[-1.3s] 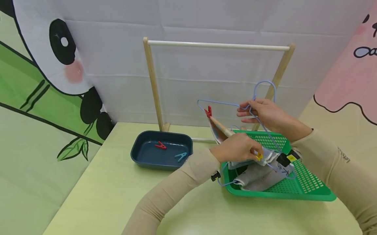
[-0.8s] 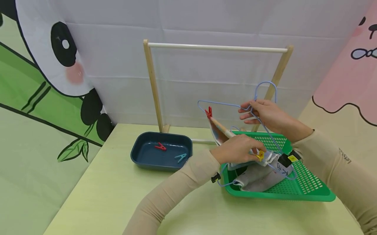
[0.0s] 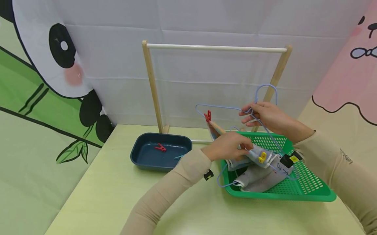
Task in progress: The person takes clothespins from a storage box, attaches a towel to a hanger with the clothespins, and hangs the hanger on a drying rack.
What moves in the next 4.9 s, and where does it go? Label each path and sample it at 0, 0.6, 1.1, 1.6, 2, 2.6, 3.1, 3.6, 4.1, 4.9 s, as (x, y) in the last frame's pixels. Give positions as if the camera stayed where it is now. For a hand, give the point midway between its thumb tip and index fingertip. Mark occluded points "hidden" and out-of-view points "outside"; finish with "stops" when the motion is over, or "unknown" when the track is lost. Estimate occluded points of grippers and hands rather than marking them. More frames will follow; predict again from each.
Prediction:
blue wire hanger: (247, 121) (249, 123) (249, 123) (252, 123) (254, 122) (252, 113) (253, 108) (254, 106) (250, 101) (240, 92)
colorful spotted towel: (250, 155) (241, 153) (241, 152) (242, 150) (243, 149) (243, 145) (243, 146) (243, 146) (241, 143) (233, 139)
red clothespin: (208, 116) (209, 118) (209, 122) (210, 126) (211, 127) (211, 126) (211, 126) (212, 124) (208, 119) (199, 113)
yellow clothespin: (263, 157) (270, 155) (271, 153) (274, 149) (276, 143) hidden hidden hidden hidden hidden
left hand: (245, 152) (227, 135) (211, 122) (205, 116) (206, 116) (207, 119) (207, 117) (207, 114) (203, 108) (193, 100)
right hand: (240, 108) (243, 109) (244, 110) (245, 113) (247, 114) (246, 105) (247, 99) (249, 97) (250, 89) (247, 81)

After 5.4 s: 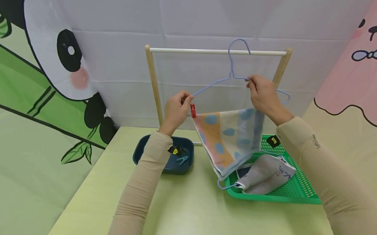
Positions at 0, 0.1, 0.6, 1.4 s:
blue wire hanger: (233, 90) (231, 90) (222, 84) (216, 72)
colorful spotted towel: (229, 138) (227, 137) (216, 131) (211, 119)
red clothespin: (193, 111) (192, 110) (182, 104) (177, 99)
left hand: (187, 98) (186, 97) (177, 91) (170, 87)
right hand: (242, 81) (241, 81) (234, 77) (228, 65)

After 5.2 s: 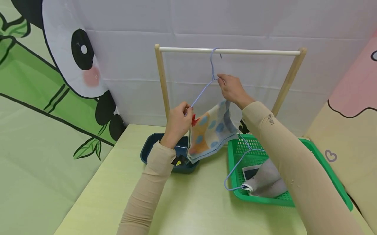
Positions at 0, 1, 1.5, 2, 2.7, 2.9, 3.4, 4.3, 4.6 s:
blue wire hanger: (213, 89) (213, 89) (219, 89) (225, 88) (230, 89) (231, 88) (229, 91) stops
colorful spotted towel: (212, 132) (211, 131) (215, 131) (217, 131) stops
red clothespin: (195, 120) (192, 120) (201, 119) (206, 118) (210, 117) (211, 117) (205, 117) (200, 114) (200, 114)
yellow clothespin: hidden (228, 97) hidden hidden hidden hidden hidden (246, 98) (246, 98)
left hand: (188, 110) (186, 113) (195, 112) (200, 112) (205, 111) (206, 110) (198, 115) (178, 132) (177, 141)
right hand: (213, 77) (221, 86) (220, 78) (223, 78) (227, 78) (228, 78) (231, 81) (246, 105) (248, 121)

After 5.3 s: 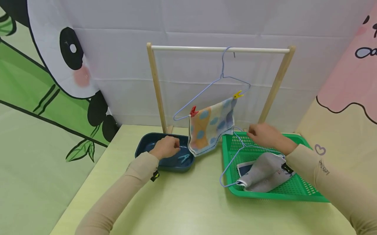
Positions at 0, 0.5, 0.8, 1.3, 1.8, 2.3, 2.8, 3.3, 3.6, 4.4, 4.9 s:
blue wire hanger: (245, 152) (245, 152) (245, 152) (245, 152) (245, 152) (245, 152) (244, 152) (247, 153) (250, 152) (255, 149) (258, 142)
left hand: (175, 149) (178, 155) (180, 161) (181, 159) (182, 161) (182, 161) (178, 160) (175, 158) (173, 157) stops
right hand: (242, 135) (242, 144) (241, 145) (240, 143) (238, 146) (237, 146) (236, 147) (240, 142) (243, 142) (248, 137) (254, 131)

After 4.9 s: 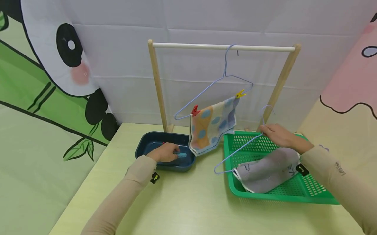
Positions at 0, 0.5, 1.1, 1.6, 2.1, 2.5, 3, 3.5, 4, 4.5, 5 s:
blue wire hanger: (262, 144) (269, 138) (275, 133) (277, 129) (278, 124) (277, 121) (274, 120) (272, 120) (269, 119) (267, 119) (265, 119)
gray printed towel: (267, 170) (269, 170) (269, 167) (272, 163) (270, 157) (268, 155) (267, 154) (267, 155) (265, 154) stops
light blue clothespin: (181, 155) (182, 155) (185, 155) (186, 152) (192, 148) (199, 142) (213, 138) (222, 135) (227, 132) (229, 133) (230, 134)
left hand: (174, 155) (175, 155) (179, 154) (183, 153) (189, 149) (198, 143) (209, 140) (217, 134) (220, 132) (222, 133) (224, 134)
right hand: (257, 131) (264, 126) (270, 120) (272, 115) (272, 111) (271, 107) (269, 106) (266, 105) (261, 105) (259, 105) (257, 105)

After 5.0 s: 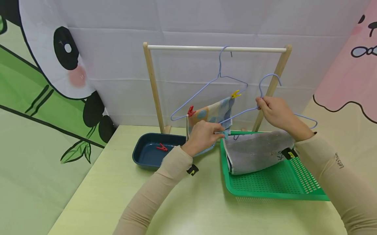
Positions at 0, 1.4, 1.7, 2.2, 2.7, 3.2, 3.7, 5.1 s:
blue wire hanger: (259, 118) (262, 118) (262, 118) (262, 118) (265, 118) (264, 118) (265, 120) (267, 122)
left hand: (220, 134) (225, 135) (225, 135) (224, 133) (224, 130) (213, 134) (195, 143) (163, 142)
right hand: (251, 104) (254, 104) (255, 104) (254, 104) (257, 104) (258, 104) (259, 105) (259, 109)

